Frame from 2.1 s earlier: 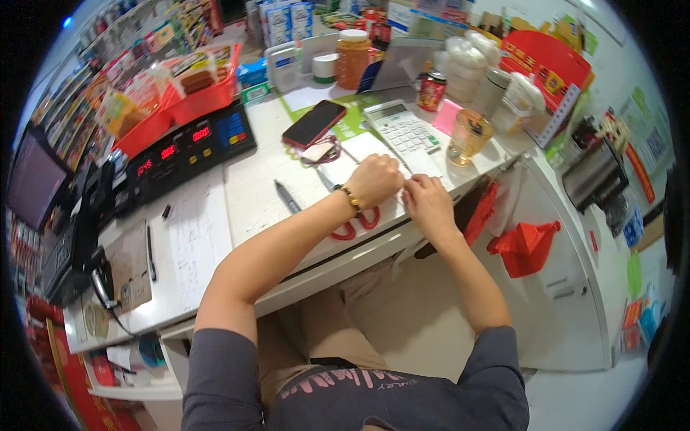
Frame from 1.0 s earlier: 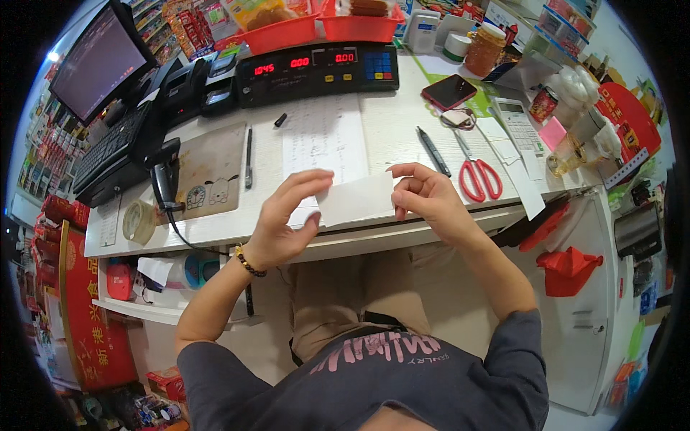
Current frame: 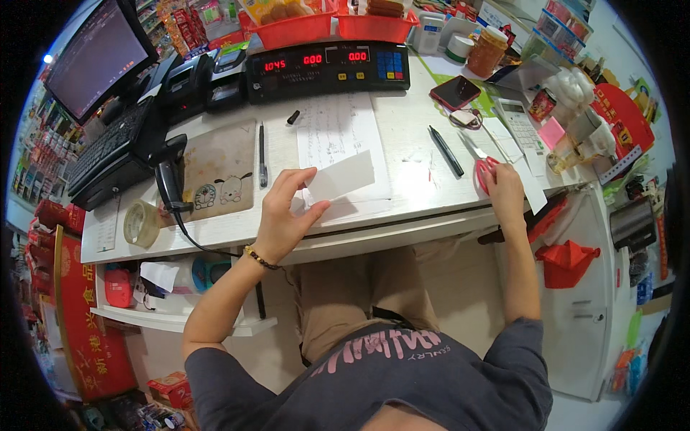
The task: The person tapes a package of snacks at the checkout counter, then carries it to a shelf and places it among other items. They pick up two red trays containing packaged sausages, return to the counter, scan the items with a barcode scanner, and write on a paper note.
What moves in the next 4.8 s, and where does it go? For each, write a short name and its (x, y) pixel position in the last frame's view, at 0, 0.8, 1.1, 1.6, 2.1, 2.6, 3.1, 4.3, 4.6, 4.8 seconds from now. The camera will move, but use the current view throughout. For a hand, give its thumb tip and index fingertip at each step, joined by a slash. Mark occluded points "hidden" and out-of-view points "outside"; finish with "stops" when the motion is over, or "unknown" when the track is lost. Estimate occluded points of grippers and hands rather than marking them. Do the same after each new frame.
white paper card: (341, 178) (351, 162) (363, 177) (366, 183) (367, 184) (365, 185) (340, 181) (339, 189) stops
red-handled scissors: (482, 164) (386, 244) (377, 238) (381, 238) (382, 237) (383, 237) (376, 225) (498, 169) stops
black marker: (446, 152) (446, 152) (446, 152) (446, 152) (446, 152) (446, 152) (446, 152) (440, 143) (441, 141) (407, 154)
left hand: (324, 204)/(313, 170) (335, 190)/(319, 148) (345, 205)/(333, 163) (347, 212)/(335, 168) (348, 213)/(341, 173) (349, 214)/(341, 174) (343, 200)/(332, 166) (335, 207)/(326, 179) (336, 221)/(328, 185) (335, 244)/(336, 203)
right hand: (489, 172)/(496, 171) (370, 265)/(374, 229) (357, 249)/(362, 219) (360, 248)/(365, 218) (363, 244)/(367, 218) (367, 241)/(370, 222) (362, 225)/(363, 219) (450, 153)/(453, 140) (440, 146)/(436, 133) (397, 173)/(396, 144)

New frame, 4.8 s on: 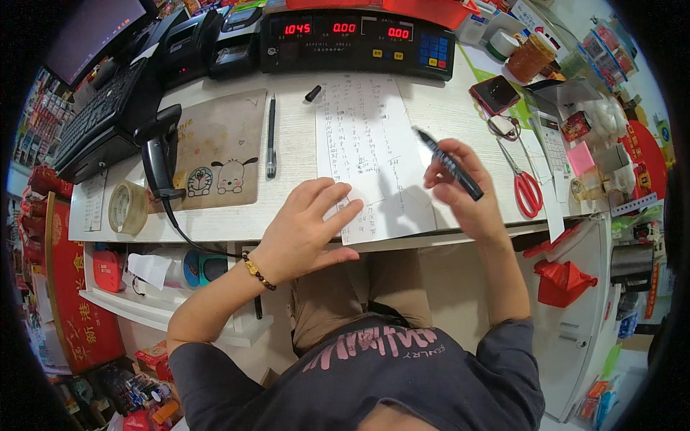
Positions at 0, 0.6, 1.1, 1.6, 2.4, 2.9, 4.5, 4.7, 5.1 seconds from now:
black marker: (450, 165) (405, 182) (408, 188) (411, 189) (414, 192) (411, 188) stops
left hand: (349, 251)/(358, 207) (338, 246)/(364, 204) (338, 235)/(360, 206) stops
right hand: (435, 185)/(437, 149) (383, 173)/(397, 180) (387, 177)/(400, 187) unknown

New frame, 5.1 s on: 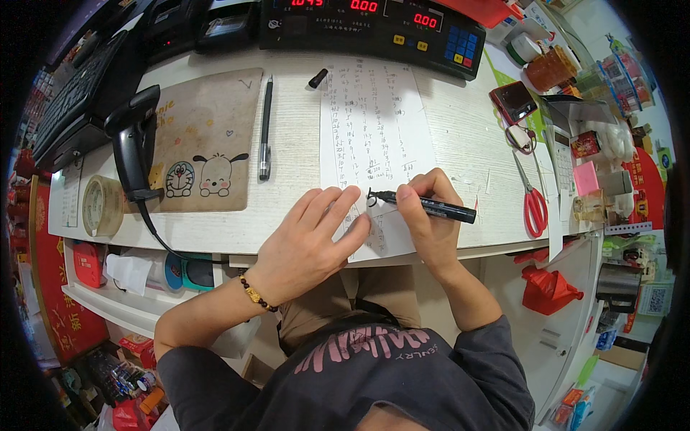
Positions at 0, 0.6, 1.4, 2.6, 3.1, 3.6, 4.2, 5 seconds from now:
white paper card: (374, 199) (375, 200) (374, 200) (375, 199) (374, 197) (352, 174) (352, 168) (352, 168)
small white paper piece: hidden hidden hidden hidden hidden (435, 203) (417, 201) (392, 208)
black marker: (427, 205) (424, 204) (429, 204) (430, 203) (444, 206) (470, 210) (437, 221) (416, 218)
left hand: (336, 251)/(361, 219) (336, 249)/(360, 220) (338, 253)/(361, 220) (337, 254)/(361, 221) (333, 256)/(363, 219) (351, 256)/(347, 194) (352, 267)/(376, 239) (355, 266)/(386, 236)
right hand: (401, 187)/(413, 199) (397, 186)/(411, 199) (405, 185)/(418, 200) (407, 183)/(419, 198) (427, 181)/(434, 186) (444, 204)/(468, 185) (425, 221)/(431, 213) (410, 221)/(406, 208)

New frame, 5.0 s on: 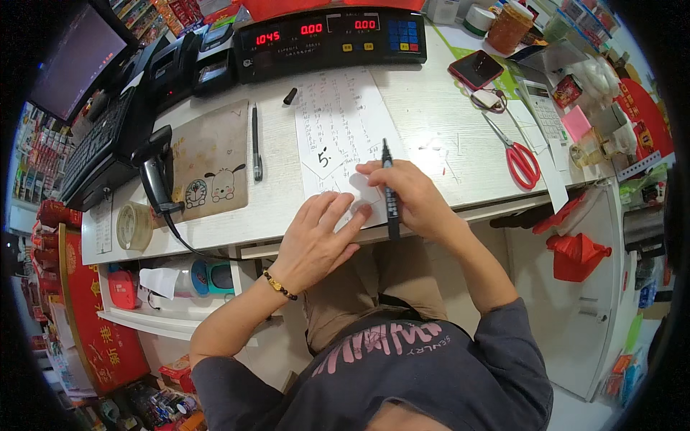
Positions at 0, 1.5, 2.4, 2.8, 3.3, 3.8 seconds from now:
black marker: (390, 190) (405, 182) (407, 185) (409, 185) (410, 189) (406, 182)
right hand: (388, 195)/(377, 182) (382, 172)/(396, 180) (383, 176)/(396, 183) (387, 174)/(401, 183) (387, 179)/(400, 188) (384, 171)/(398, 181)

